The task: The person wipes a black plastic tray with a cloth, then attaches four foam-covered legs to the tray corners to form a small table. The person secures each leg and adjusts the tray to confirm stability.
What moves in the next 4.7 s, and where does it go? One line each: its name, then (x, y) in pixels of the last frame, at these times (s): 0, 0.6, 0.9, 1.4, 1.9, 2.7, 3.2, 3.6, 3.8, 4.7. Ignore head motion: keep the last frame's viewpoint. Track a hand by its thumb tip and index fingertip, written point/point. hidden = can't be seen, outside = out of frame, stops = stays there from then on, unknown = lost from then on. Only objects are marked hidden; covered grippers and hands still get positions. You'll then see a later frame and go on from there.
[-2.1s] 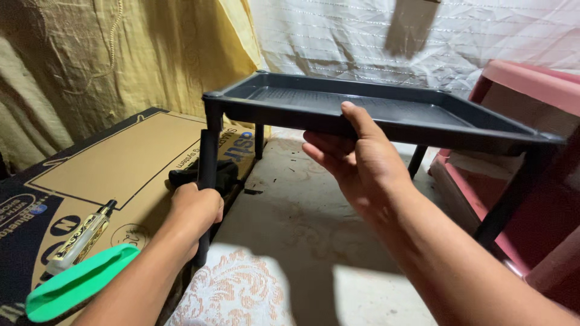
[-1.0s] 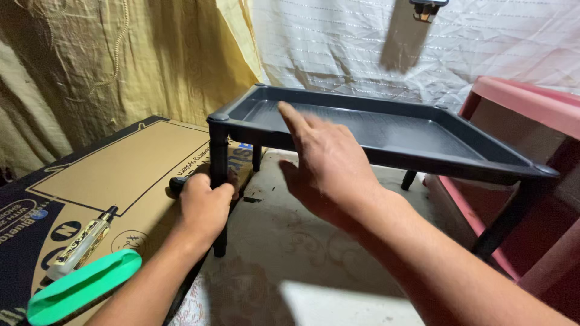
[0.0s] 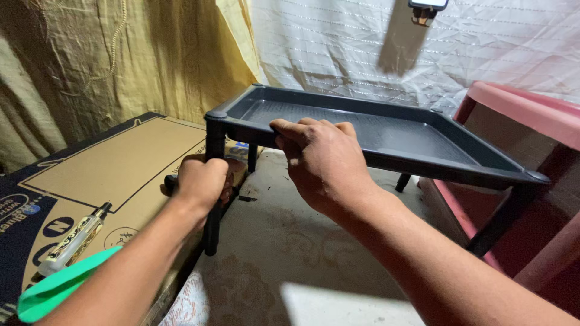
black plastic tray table: (361, 129) (358, 127) (356, 128) (357, 126) (358, 126) (358, 129) (350, 133) (358, 131) (357, 131) (349, 123)
black table leg: (214, 190) (208, 187) (207, 185) (209, 184) (209, 186) (210, 187) (205, 194) (226, 182) (226, 182) (214, 157)
left hand: (232, 165)/(234, 172) (227, 157)/(228, 164) (230, 160)/(226, 167) (220, 159)/(229, 164) (212, 164)/(213, 165) (219, 162)/(220, 174) (218, 184)/(183, 186) (266, 187)/(242, 208) (319, 162)/(314, 184) (287, 112)/(291, 123)
right hand: (281, 140)/(272, 126) (281, 133)/(272, 121) (279, 132)/(271, 118) (275, 134)/(268, 119) (273, 145)/(265, 125) (321, 145)/(342, 118) (415, 174)/(452, 166) (417, 173)/(454, 177) (417, 172)/(455, 173) (475, 143)/(479, 153)

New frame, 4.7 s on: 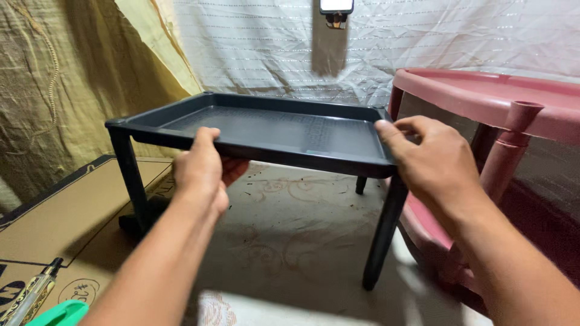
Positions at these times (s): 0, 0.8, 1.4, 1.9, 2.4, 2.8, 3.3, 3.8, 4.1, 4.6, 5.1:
black plastic tray table: (272, 129) (283, 145) (301, 146) (309, 144) (304, 141) (316, 141) (321, 143) (320, 139) stops
left hand: (214, 129)/(223, 139) (177, 113)/(196, 122) (220, 108)/(238, 116) (245, 135)/(254, 142) (232, 136)/(240, 144) (244, 123)/(257, 136) (223, 135)/(245, 161) (228, 152)/(231, 168) (232, 145)/(236, 160) (228, 145)/(236, 165) (222, 148)/(232, 170)
right hand: (382, 127)/(395, 135) (420, 134)/(409, 156) (435, 141)/(426, 150) (443, 140)/(431, 153) (425, 162)/(409, 174) (438, 166)/(419, 182) (443, 161)/(421, 184) (431, 163)/(409, 175) (423, 152)/(406, 170) (420, 154)/(404, 172) (415, 155)/(400, 170)

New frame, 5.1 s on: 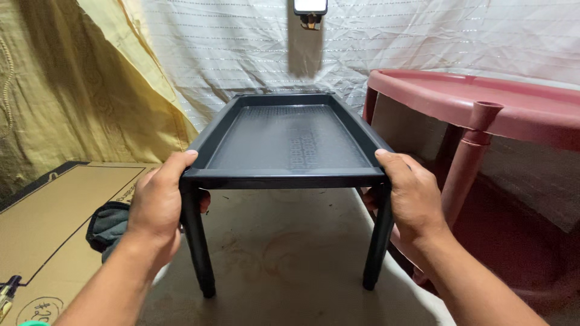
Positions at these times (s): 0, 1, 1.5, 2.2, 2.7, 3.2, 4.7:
left hand: (188, 151)/(201, 173) (174, 154)/(205, 171) (178, 154)/(149, 155) (300, 133)/(320, 213) (310, 144)/(317, 229) (309, 152)/(314, 235) (311, 159)/(315, 235)
right hand: (382, 151)/(369, 167) (383, 152)/(371, 145) (380, 154)/(384, 156) (399, 135)/(397, 208) (393, 149)/(392, 230) (390, 155)/(394, 239) (387, 156)/(389, 241)

